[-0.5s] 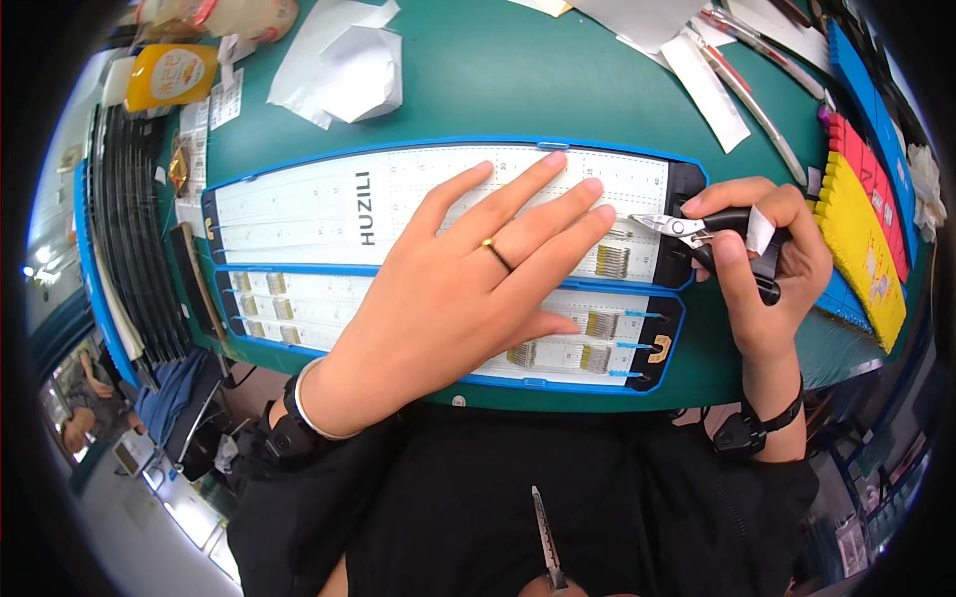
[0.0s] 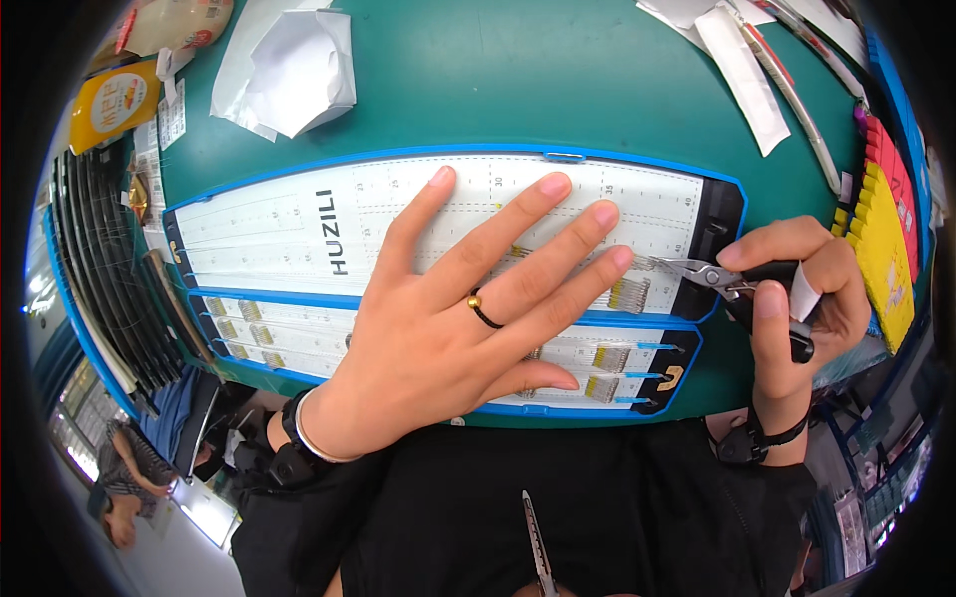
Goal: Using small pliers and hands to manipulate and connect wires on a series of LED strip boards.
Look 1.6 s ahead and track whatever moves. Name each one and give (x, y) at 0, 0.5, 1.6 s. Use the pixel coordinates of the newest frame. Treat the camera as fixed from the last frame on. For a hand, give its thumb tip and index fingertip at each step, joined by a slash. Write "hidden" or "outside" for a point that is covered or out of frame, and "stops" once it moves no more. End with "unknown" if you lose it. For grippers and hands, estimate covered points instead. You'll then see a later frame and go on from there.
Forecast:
small black-handled pliers: (741, 293) (740, 296) (739, 267)
left hand: (581, 388)/(595, 260) (582, 388)/(595, 259) (575, 365)/(569, 220)
right hand: (754, 282)/(795, 299) (744, 282)/(788, 308) (705, 262)/(730, 251)

